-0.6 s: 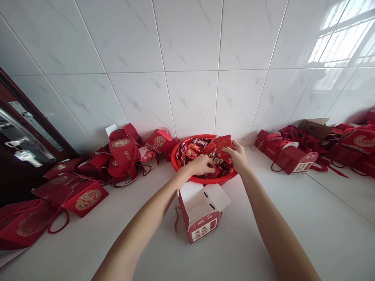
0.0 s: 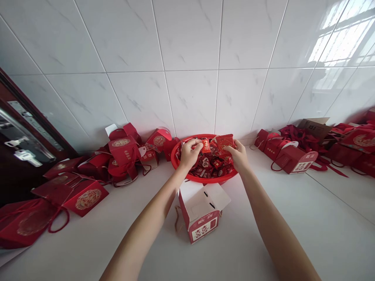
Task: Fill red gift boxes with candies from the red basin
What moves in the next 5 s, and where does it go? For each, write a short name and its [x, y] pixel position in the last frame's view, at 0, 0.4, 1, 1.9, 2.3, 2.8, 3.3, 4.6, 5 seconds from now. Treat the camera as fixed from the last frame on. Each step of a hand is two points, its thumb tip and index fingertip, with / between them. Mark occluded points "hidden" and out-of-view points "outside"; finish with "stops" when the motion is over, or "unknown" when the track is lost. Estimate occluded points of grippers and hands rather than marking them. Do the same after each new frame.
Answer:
left hand: [201, 144]/[203, 147] [203, 151]/[201, 156] [205, 147]/[204, 150] [212, 149]/[213, 150] [213, 153]/[210, 148] [214, 175]/[222, 172] [216, 174]/[221, 166] [213, 160]/[217, 163] [203, 146]/[208, 149]
right hand: [224, 147]/[225, 143] [223, 147]/[226, 142] [223, 147]/[225, 143] [216, 149]/[218, 144] [215, 151]/[216, 145] [223, 144]/[227, 141] [223, 144]/[227, 141] [226, 143]/[231, 141] [226, 143]/[231, 141]

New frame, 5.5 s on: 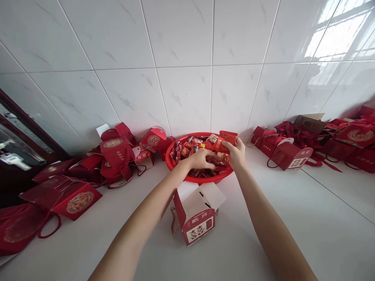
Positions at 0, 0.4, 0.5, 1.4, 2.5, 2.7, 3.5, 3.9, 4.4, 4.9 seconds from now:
flat red packet: [228, 140] [229, 139] [231, 139] [229, 140] [225, 141] [223, 142] [219, 142] [221, 142] stops
dark red and orange wrapped candies: hidden hidden hidden hidden [207, 144] [206, 143] [205, 143] [206, 142] [193, 183] [194, 219]
left hand: [214, 166]/[219, 161] [217, 168]/[223, 163] [215, 161]/[220, 157] [199, 147]/[204, 145] [208, 141]/[209, 142] [213, 146]/[212, 140] [212, 147]/[210, 136] [213, 146]/[210, 139] [194, 191]/[197, 185] [191, 213]/[205, 199]
right hand: [223, 141]/[228, 140] [224, 140]/[230, 140] [225, 140]/[231, 140] [224, 140]/[229, 139] [220, 142]/[225, 140] [218, 143]/[223, 140] [213, 145]/[218, 142] [214, 144]/[218, 141] stops

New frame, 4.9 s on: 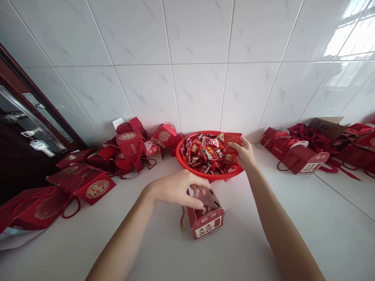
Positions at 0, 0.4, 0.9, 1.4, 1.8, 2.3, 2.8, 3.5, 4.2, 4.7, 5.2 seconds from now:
red gift box with tan rope handles: [205, 214] [205, 213] [206, 214] [206, 215] [207, 215] [203, 228] [201, 230] [201, 228] [202, 226] [202, 227] [202, 215]
flat red packet: [233, 143] [230, 144] [205, 180] [204, 208] [204, 211] [204, 211] hidden hidden hidden hidden hidden
left hand: [202, 207]/[215, 195] [192, 209]/[199, 181] [186, 223]/[190, 193] [185, 227]/[192, 191] [185, 235]/[190, 201] [194, 253]/[202, 207] [203, 238]/[201, 211] [204, 228]/[208, 187] [204, 225]/[194, 215] [199, 228]/[190, 220] [202, 211]/[195, 200]
right hand: [228, 142]/[231, 139] [229, 140]/[229, 139] [206, 178]/[200, 169] [204, 197]/[197, 196] [223, 191]/[223, 186] [216, 218]/[213, 209] [206, 239]/[215, 235] [218, 238]/[208, 234] [220, 211]/[215, 206] [218, 210]/[213, 205] [207, 197]/[217, 198]

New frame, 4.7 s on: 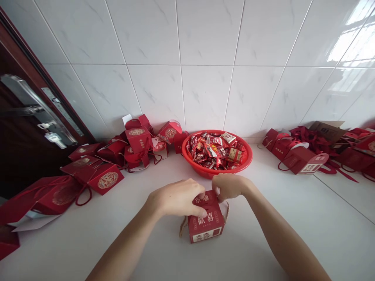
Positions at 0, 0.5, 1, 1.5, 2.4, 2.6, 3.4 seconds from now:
red gift box with tan rope handles: [206, 219] [207, 207] [207, 207] [207, 207] [217, 201] [220, 206] [230, 202]
left hand: [205, 216]/[197, 210] [208, 203]/[201, 193] unknown
right hand: [221, 203]/[216, 199] [214, 188]/[222, 190] [207, 196]/[215, 197] [207, 194]/[215, 195] [214, 177]/[217, 180] [214, 179]/[216, 180] [234, 175]/[240, 178]

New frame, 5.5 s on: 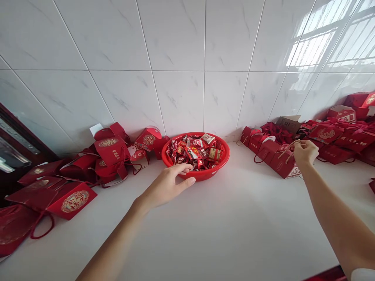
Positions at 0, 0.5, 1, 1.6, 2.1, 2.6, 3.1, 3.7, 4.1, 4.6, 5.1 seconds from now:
red gift box with red cord handles: [111, 150] [111, 150] [111, 150] [111, 150] [110, 151] [111, 149] [182, 219] [197, 225] [193, 228] [196, 228] [189, 223]
left hand: [195, 178]/[194, 169] [195, 179]/[194, 168] [195, 181]/[195, 168] [179, 167]/[179, 161] [135, 144]/[132, 138] [107, 135]/[110, 137] [176, 182]/[180, 184] [198, 213]/[196, 186] [179, 202]/[191, 185] [179, 207]/[193, 189] [172, 200]/[184, 183]

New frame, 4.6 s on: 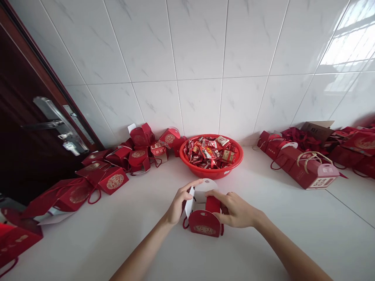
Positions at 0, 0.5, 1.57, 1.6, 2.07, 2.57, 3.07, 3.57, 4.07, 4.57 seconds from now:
red gift box with red cord handles: [205, 215] [200, 208] [203, 207] [204, 207] [205, 208] [205, 207] [204, 195] stops
left hand: [192, 196]/[205, 183] [187, 190]/[198, 177] [195, 194]/[196, 178] [197, 196]/[196, 178] [198, 197]/[197, 179] [197, 230]/[195, 179] [203, 210]/[192, 177] [178, 199]/[178, 183] [174, 188]/[183, 182] [176, 172]/[178, 171]
right hand: [210, 214]/[205, 201] [216, 203]/[221, 193] [225, 201]/[220, 193] [225, 201]/[220, 193] [227, 201]/[221, 192] [227, 202]/[220, 192] [223, 184]/[218, 182] [231, 182]/[227, 187] [228, 183]/[226, 188] [228, 186]/[226, 187]

